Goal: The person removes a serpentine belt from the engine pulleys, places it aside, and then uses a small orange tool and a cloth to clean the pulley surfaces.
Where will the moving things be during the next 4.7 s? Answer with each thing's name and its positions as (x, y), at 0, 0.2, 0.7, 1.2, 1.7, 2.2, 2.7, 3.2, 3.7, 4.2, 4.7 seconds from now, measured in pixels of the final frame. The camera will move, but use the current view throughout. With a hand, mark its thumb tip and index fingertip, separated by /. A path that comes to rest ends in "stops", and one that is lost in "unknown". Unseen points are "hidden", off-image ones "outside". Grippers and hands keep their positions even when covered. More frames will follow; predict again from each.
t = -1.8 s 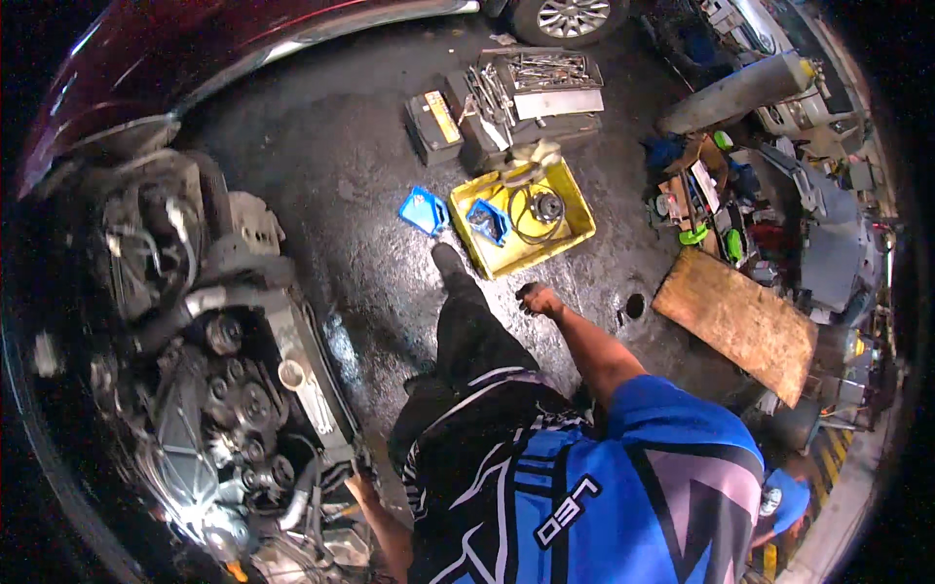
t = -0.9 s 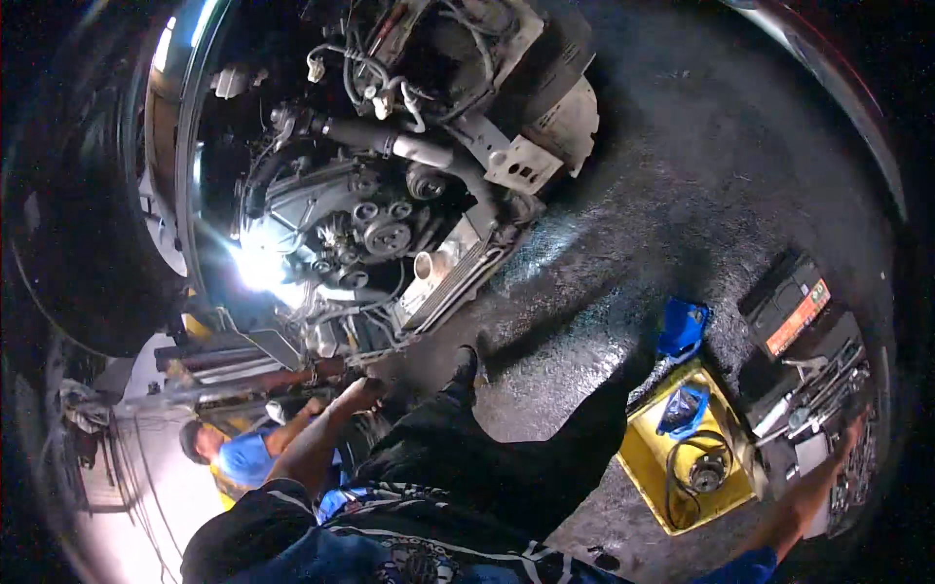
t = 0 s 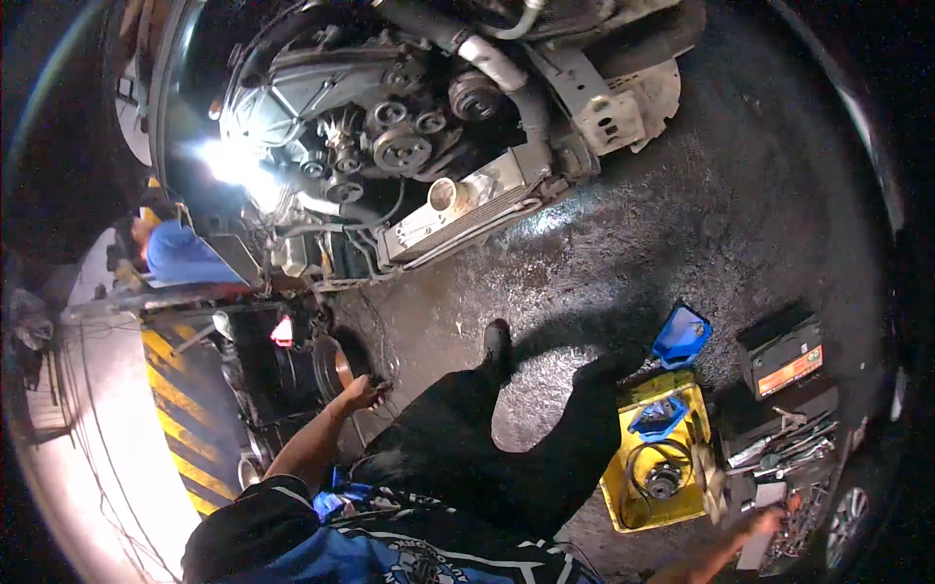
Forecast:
orange-handled scraper: (793, 504) (747, 430) (624, 240) (434, 120) (417, 107) (418, 106) (428, 108) (428, 102) (420, 112) (429, 97) (417, 109)
left hand: (391, 382)/(391, 393) (408, 377)/(402, 382) (400, 268)/(403, 272) (399, 225)/(403, 222) stops
right hand: (760, 486)/(758, 477) (739, 447)/(736, 434) (632, 243)/(631, 249) (435, 125)/(440, 112) (420, 112)/(425, 102) (417, 111)/(426, 98) (428, 114)/(436, 104) (427, 107)/(432, 95) (424, 119)/(427, 108) (429, 103)/(431, 92) (422, 114)/(420, 104)

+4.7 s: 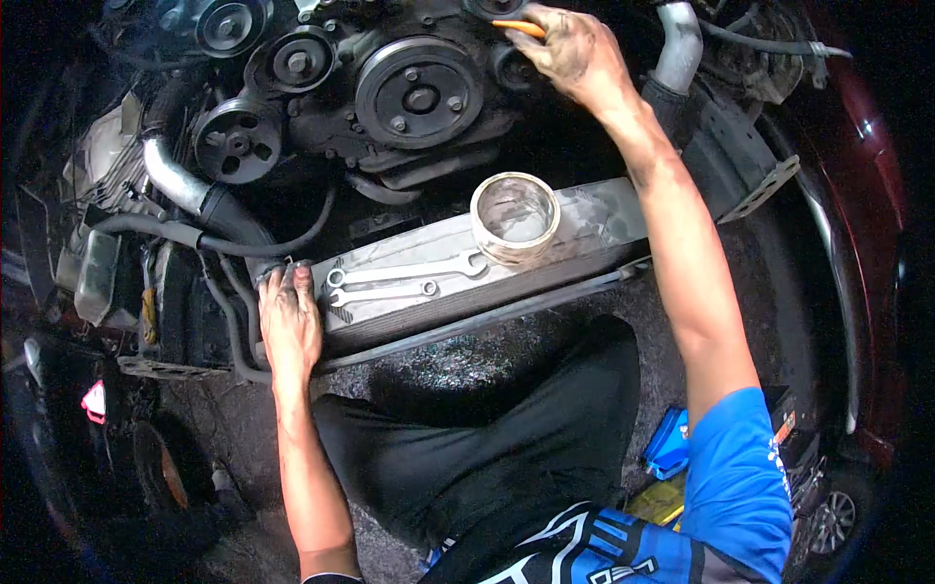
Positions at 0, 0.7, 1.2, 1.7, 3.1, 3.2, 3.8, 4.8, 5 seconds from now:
orange-handled scraper: (507, 25) (478, 56) (463, 22) (470, 43) (496, 71) (497, 72) (500, 60) (493, 51) (484, 65)
right hand: (512, 38)/(520, 21) (499, 67)/(492, 49) (473, 27)/(483, 16) (488, 55)/(492, 43) (495, 84)/(506, 83) (493, 84)/(505, 82) (502, 74)/(512, 69) (493, 73)/(504, 68) (489, 86)/(499, 77)

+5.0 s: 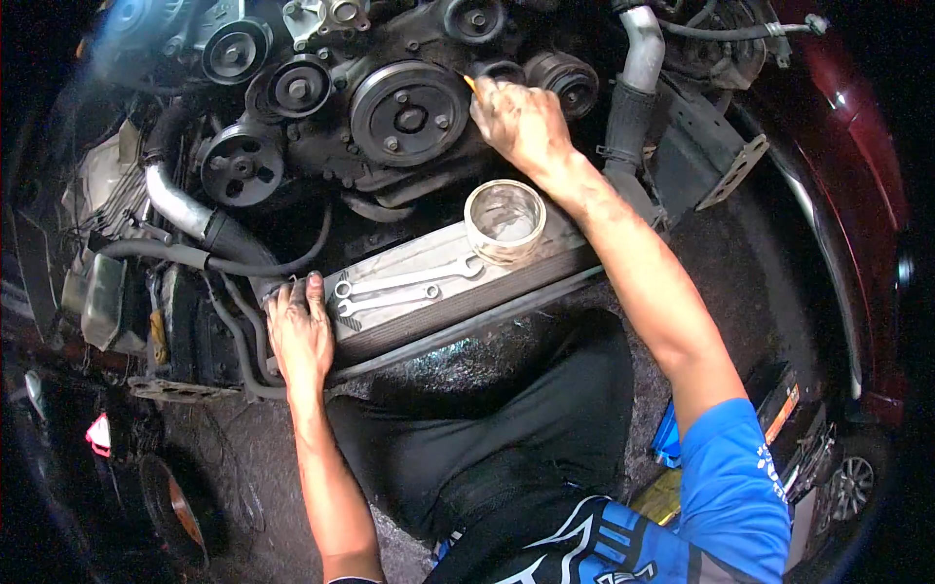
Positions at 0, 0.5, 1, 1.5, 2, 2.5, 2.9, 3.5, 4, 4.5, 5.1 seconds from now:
orange-handled scraper: (469, 82) (451, 53) (450, 66) (479, 95) (487, 130) (474, 81) (467, 62) (561, 142) (557, 150) (553, 150) (547, 152)
left hand: (314, 278)/(300, 280) (316, 278)/(300, 278) (317, 277)/(301, 279) (315, 277)/(299, 279) (312, 278)/(294, 282) (313, 278)/(294, 284) (322, 275)/(299, 281) (323, 274)/(306, 279) (321, 275)/(305, 280) (425, 178)/(383, 202) (436, 141)/(405, 169)
right hand: (475, 101)/(483, 92) (467, 72)/(465, 51) (467, 76)/(463, 67) (481, 116)/(490, 97) (492, 136)/(500, 119) (484, 84)/(488, 83) (479, 73)/(473, 54) (563, 149)/(565, 135) (557, 156)/(563, 150) (552, 153)/(556, 148) (548, 156)/(551, 151)

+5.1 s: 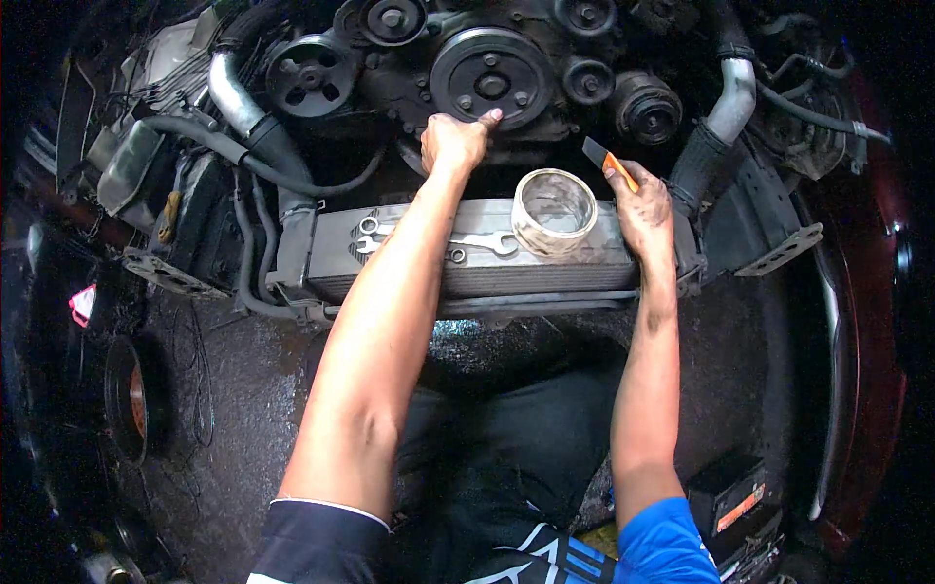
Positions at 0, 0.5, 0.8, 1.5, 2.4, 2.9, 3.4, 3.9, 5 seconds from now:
orange-handled scraper: (611, 164) (610, 162) (611, 162) (611, 163) (626, 160) (571, 22) (523, 18) (513, 12) (497, 9)
left hand: (507, 116)/(467, 134) (478, 82)/(428, 122) (473, 81)/(430, 121) (349, 209)/(323, 205) (367, 215)/(344, 206) (369, 218)/(342, 207) (365, 212)/(328, 206) stops
right hand: (611, 167)/(614, 164) (610, 167)/(614, 162) (613, 167)/(616, 163) (613, 168)/(619, 167) (630, 167)/(636, 162) (576, 28)/(592, 22) (530, 22)/(542, 12) (520, 13)/(531, 3) (502, 13)/(513, 2)

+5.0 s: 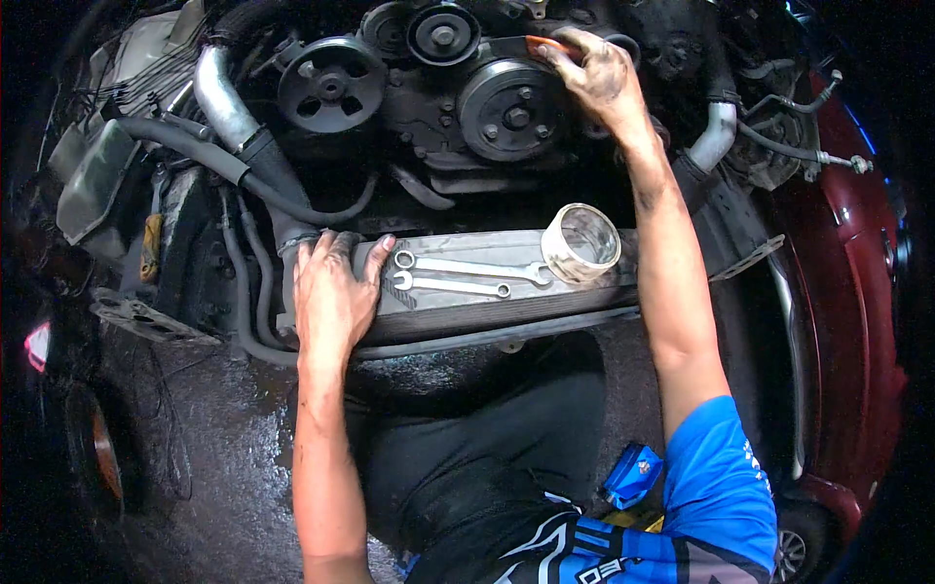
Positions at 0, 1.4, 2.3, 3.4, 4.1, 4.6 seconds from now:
orange-handled scraper: (533, 44) (484, 55) (597, 82) (504, 42) (609, 76) (567, 83)
right hand: (541, 49)/(548, 39) (490, 61)/(494, 40) (608, 90)/(609, 87) (514, 52)/(522, 35) (611, 85)/(617, 76) (578, 105)/(566, 82)

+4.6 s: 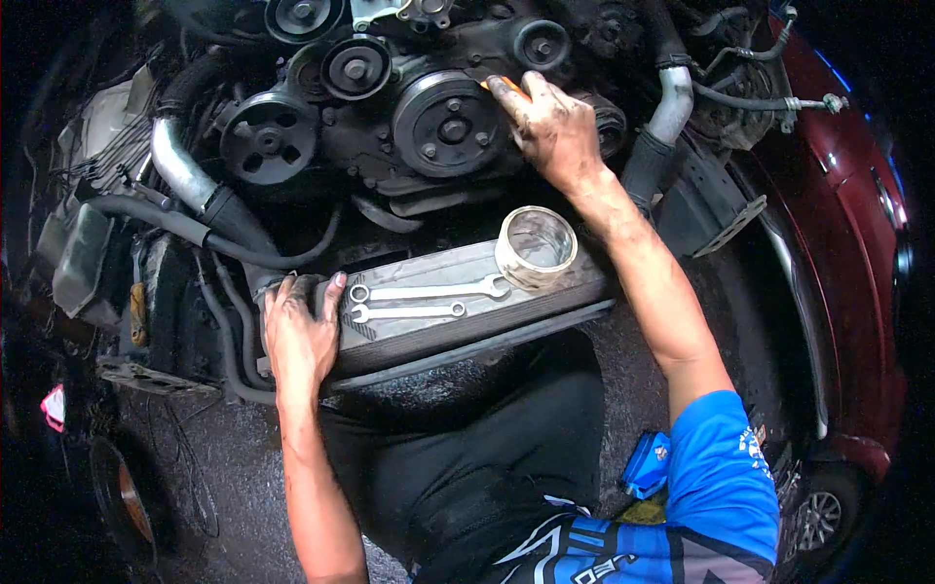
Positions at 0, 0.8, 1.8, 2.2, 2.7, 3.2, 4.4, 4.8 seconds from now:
orange-handled scraper: (495, 85) (515, 104) (514, 92) (531, 89) (546, 98) (532, 114) (566, 146) (553, 94)
right hand: (511, 105)/(494, 84) (531, 118)/(522, 96) (509, 103)/(506, 80) (518, 100)/(520, 80) (522, 97)/(525, 82) (518, 109)/(522, 95) (552, 144)/(552, 139) (532, 98)/(538, 87)

